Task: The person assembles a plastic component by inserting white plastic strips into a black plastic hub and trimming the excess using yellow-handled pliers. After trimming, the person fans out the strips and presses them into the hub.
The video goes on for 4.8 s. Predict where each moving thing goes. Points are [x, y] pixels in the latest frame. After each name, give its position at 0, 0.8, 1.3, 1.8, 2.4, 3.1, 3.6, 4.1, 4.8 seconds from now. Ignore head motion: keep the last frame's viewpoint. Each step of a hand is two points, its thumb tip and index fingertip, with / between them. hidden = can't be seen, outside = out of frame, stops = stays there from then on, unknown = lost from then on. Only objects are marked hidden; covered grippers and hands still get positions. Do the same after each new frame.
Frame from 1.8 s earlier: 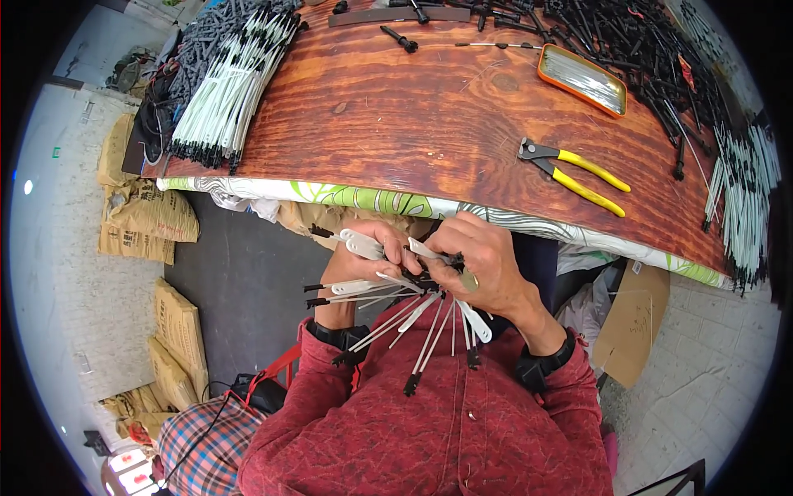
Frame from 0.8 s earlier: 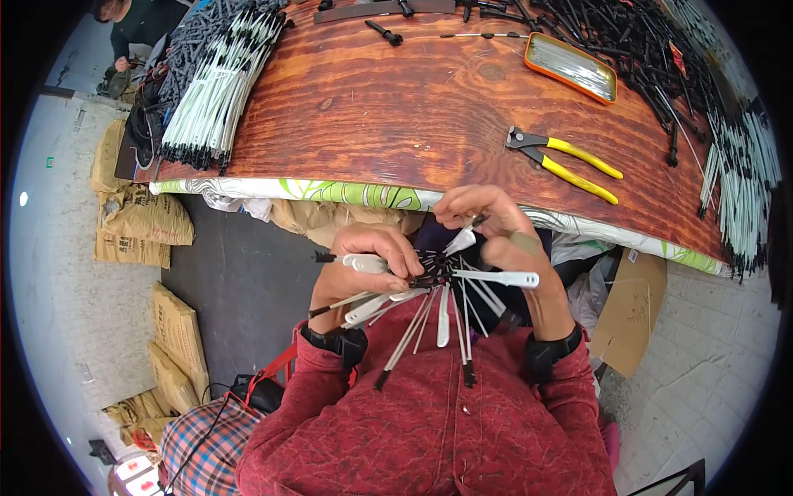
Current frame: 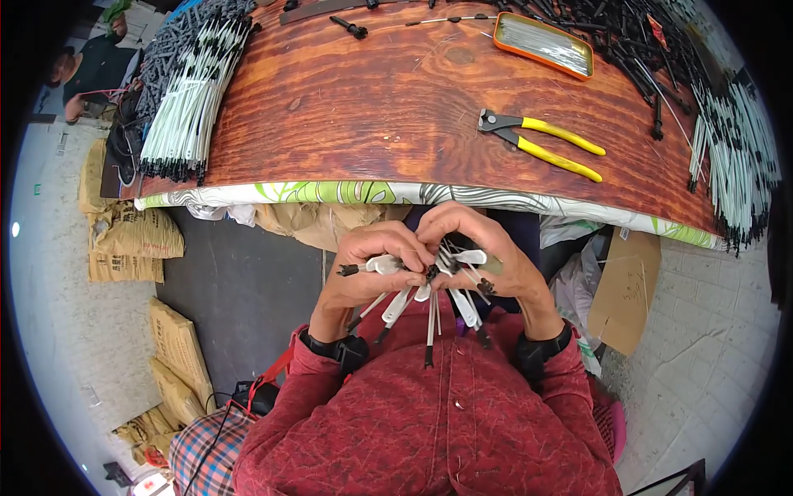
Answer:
bunch of white ribs with black tips: [431, 273] [441, 267] [438, 262] [438, 256] [446, 265] [446, 267] [469, 265] [476, 266] [479, 264]
left hand: [421, 284]/[418, 271] [435, 279]/[434, 264] [431, 276]/[420, 262] [431, 255]/[420, 248] [441, 274]/[435, 262] [426, 49]/[433, 39] outside outside [489, 4]/[506, 1]
right hand: [433, 289]/[429, 241] [453, 276]/[452, 261] [447, 272]/[448, 257] [443, 264]/[443, 247] [448, 268]/[444, 250] [450, 270]/[450, 258] [477, 264]/[466, 248] [482, 266]/[466, 246] [485, 269]/[480, 258]

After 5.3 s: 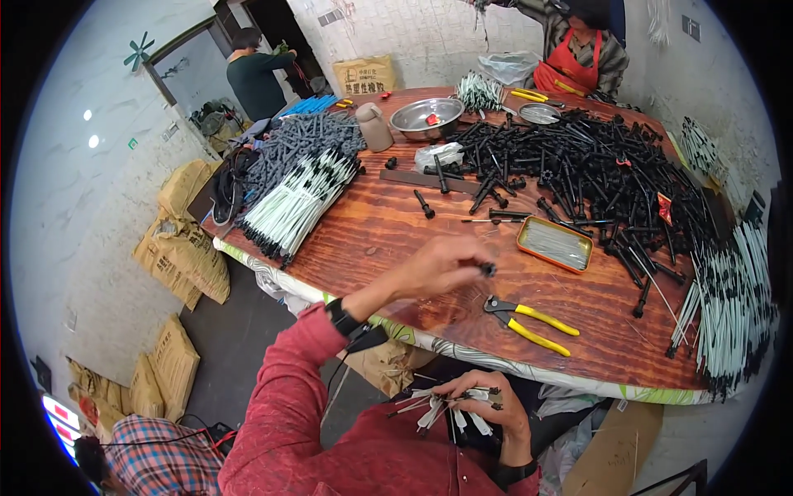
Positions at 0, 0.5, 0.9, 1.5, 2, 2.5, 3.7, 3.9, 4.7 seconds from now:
bunch of white ribs with black tips: [449, 404] [416, 404] [421, 402] [427, 396] stops
black plastic hub tube: [487, 268] [415, 377] [418, 382] [430, 372] [430, 364] [432, 369] [429, 386] stops
left hand: [477, 276]/[492, 266] [405, 378]/[417, 373] [412, 384]/[424, 378] [420, 380]/[431, 370] [428, 377]/[436, 370] [425, 374]/[437, 363] [421, 382]/[435, 377] [421, 383]/[432, 378] [411, 384]/[433, 378]
right hand: [455, 406]/[453, 397] [424, 402]/[428, 397] [425, 407]/[430, 398] [432, 400]/[438, 392] [436, 398]/[442, 389] [437, 397]/[442, 390] [434, 400]/[442, 390] stops

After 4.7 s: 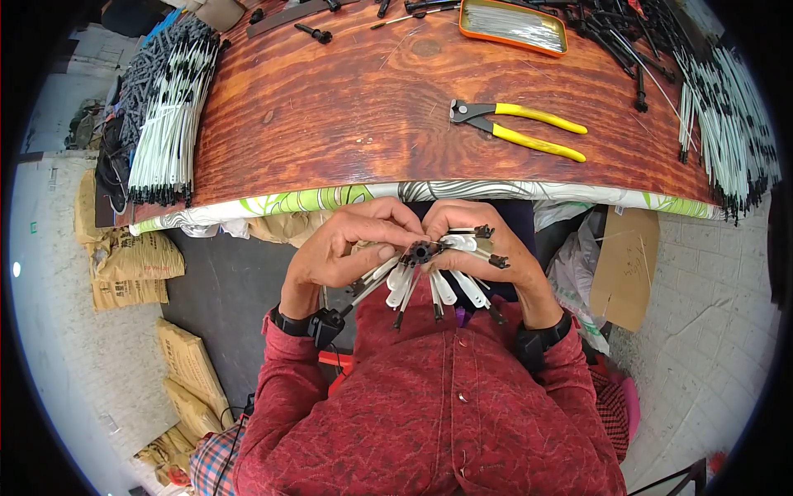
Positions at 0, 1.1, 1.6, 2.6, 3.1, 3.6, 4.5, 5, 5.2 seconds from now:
bunch of white ribs with black tips: [425, 265] [415, 269] [415, 270] [415, 277] [414, 271] [416, 267] [417, 267] [409, 266] [408, 273]
black plastic hub tube: [421, 252] [412, 257] [410, 260] [412, 267] [411, 261] [412, 257] [413, 258] [408, 258] [407, 267]
left hand: [396, 265]/[420, 243] [398, 274]/[412, 247] [404, 275]/[413, 250] [405, 294]/[418, 256] [404, 278]/[416, 245] [403, 274]/[417, 241] [408, 273]/[407, 245] [402, 274]/[408, 241] [399, 288]/[407, 251]

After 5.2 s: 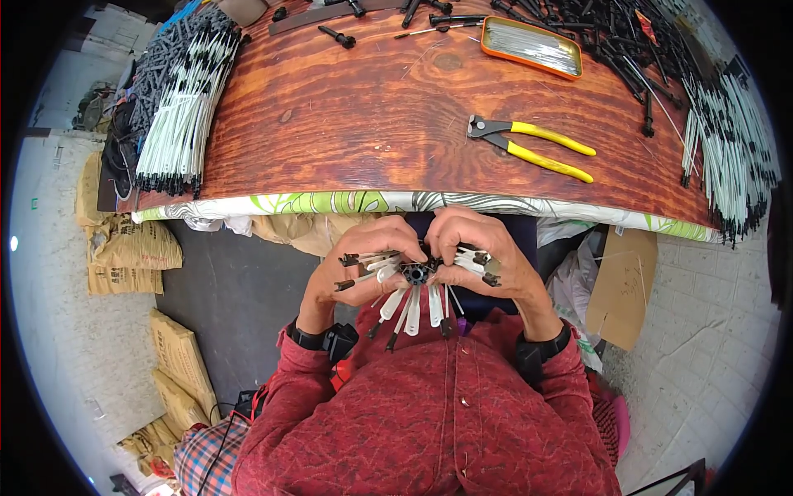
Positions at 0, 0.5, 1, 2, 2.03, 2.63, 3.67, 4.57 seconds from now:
black plastic hub tube: [416, 274] [418, 276] [418, 273] [415, 268] [415, 270] [422, 258] [429, 269] [425, 274]
left hand: [409, 294]/[417, 259] [411, 298]/[418, 264] [414, 294]/[418, 261] [416, 280]/[421, 257] [415, 280]/[420, 258] [421, 270]/[421, 249] [396, 294]/[413, 259] [403, 279]/[413, 257]
right hand: [432, 282]/[443, 261] [437, 289]/[441, 269] [434, 276]/[439, 264] [427, 277]/[431, 232] [425, 276]/[432, 227] [439, 283]/[458, 253] [437, 281]/[430, 253] [437, 285]/[428, 256]

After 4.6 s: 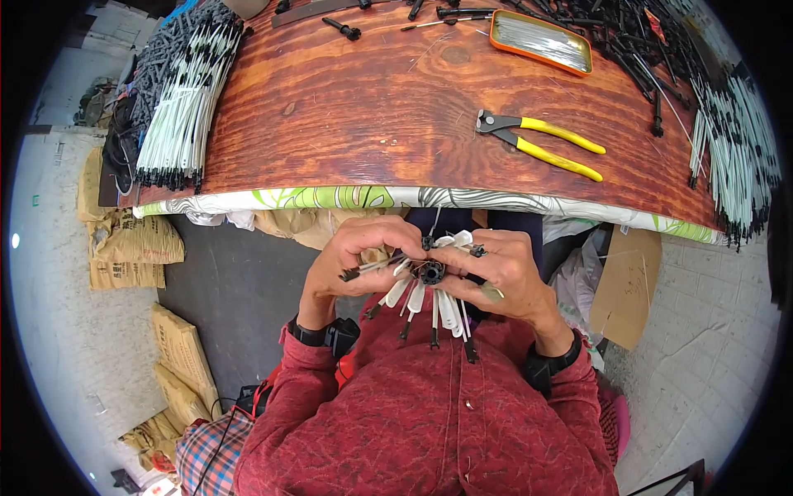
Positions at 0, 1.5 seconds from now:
left hand: [409, 276]/[419, 254] [424, 272]/[407, 225]

